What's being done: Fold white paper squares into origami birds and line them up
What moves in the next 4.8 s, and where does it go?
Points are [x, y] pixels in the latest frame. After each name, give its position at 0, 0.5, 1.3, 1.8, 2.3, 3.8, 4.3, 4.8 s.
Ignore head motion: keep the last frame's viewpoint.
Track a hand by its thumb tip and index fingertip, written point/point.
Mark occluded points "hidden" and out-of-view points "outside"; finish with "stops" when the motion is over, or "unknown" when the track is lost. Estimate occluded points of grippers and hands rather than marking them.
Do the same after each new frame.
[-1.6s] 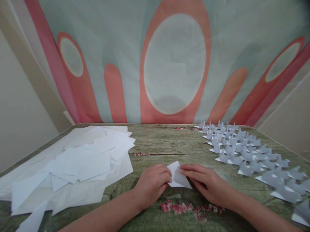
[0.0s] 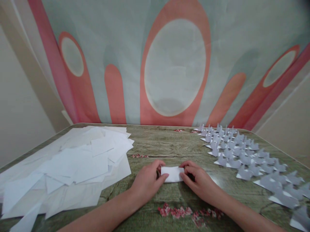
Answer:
left hand: [167, 175]/[165, 171] [187, 230]/[182, 184] unknown
right hand: [182, 174]/[185, 182] [183, 174]/[187, 182] [178, 169]/[175, 170] [178, 170]/[176, 173] [178, 170]/[175, 172] [177, 170]/[173, 172] [178, 168]/[173, 169] [183, 169]/[175, 169]

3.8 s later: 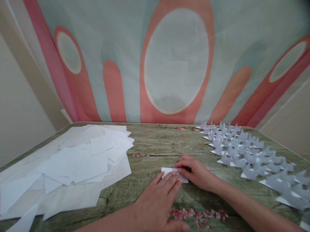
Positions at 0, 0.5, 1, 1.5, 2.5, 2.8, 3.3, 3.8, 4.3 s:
left hand: [189, 231]/[184, 184] [179, 207]/[177, 180] [178, 206]/[176, 179] [177, 206]/[176, 179] [177, 209]/[180, 180] [177, 210]/[176, 181] [173, 208]/[166, 181] [172, 205]/[165, 184] [167, 180]/[170, 170]
right hand: [179, 170]/[175, 171] [179, 168]/[174, 169] [185, 168]/[176, 168] [185, 188]/[174, 182] [187, 187]/[179, 180] [187, 187]/[179, 180] [190, 183]/[183, 181] [185, 177]/[182, 167] [184, 182]/[185, 184]

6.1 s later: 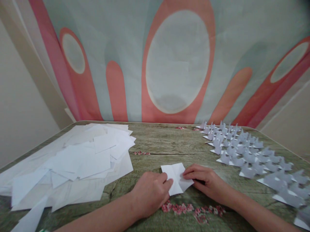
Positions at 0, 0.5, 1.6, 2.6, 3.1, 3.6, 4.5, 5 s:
folded white paper: [176, 178] [176, 174] [175, 170] [174, 172] stops
left hand: [168, 193]/[170, 186] [169, 176]/[164, 184] unknown
right hand: [191, 181]/[182, 181] [188, 173]/[188, 179] [185, 167]/[188, 175] [182, 168]/[180, 169] [182, 168]/[181, 171] [182, 167]/[181, 171] [185, 170]/[185, 170] [187, 180]/[183, 168]

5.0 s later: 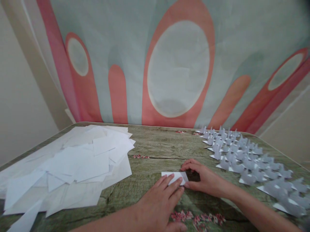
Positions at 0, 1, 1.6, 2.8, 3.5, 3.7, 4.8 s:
folded white paper: [175, 178] [176, 177] [174, 176] [178, 179] [175, 178] [174, 179] [178, 184]
left hand: outside/[187, 190] [184, 220]/[182, 184] [185, 221]/[182, 184] [182, 223]/[177, 186] [181, 221]/[170, 187] [178, 223]/[167, 186] [163, 185]/[162, 178]
right hand: [187, 185]/[182, 173] [188, 184]/[184, 175] [187, 190]/[180, 187] [195, 195]/[187, 188] [188, 194]/[181, 188] [189, 193]/[182, 187] [177, 183]/[178, 180]

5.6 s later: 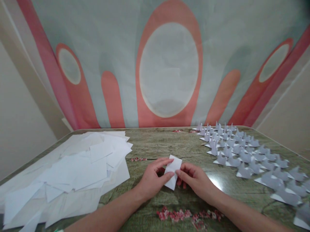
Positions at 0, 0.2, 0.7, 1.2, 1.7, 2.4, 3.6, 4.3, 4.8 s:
left hand: [172, 174]/[174, 161] [172, 173]/[174, 163] [169, 174]/[175, 163] [169, 173]/[174, 162] [170, 174]/[175, 162] [170, 175]/[175, 162] [175, 176]/[174, 166] [173, 170]/[172, 170] [175, 177]/[174, 169]
right hand: [177, 171]/[176, 176] [179, 171]/[177, 165] [181, 169]/[180, 163] [180, 171]/[179, 162] [179, 173]/[180, 167] [179, 174]/[179, 168] stops

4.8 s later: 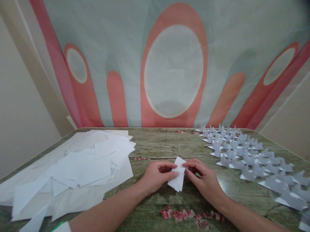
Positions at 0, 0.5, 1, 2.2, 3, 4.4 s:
left hand: [179, 175]/[178, 169] [179, 176]/[178, 172] [180, 180]/[180, 172] [175, 167]/[175, 170] [174, 166]/[174, 170] [175, 166]/[171, 165]
right hand: [186, 170]/[184, 169] [185, 173]/[182, 172] [185, 173]/[183, 174] [185, 173]/[182, 169] [183, 174]/[185, 179] [179, 175]/[179, 176]

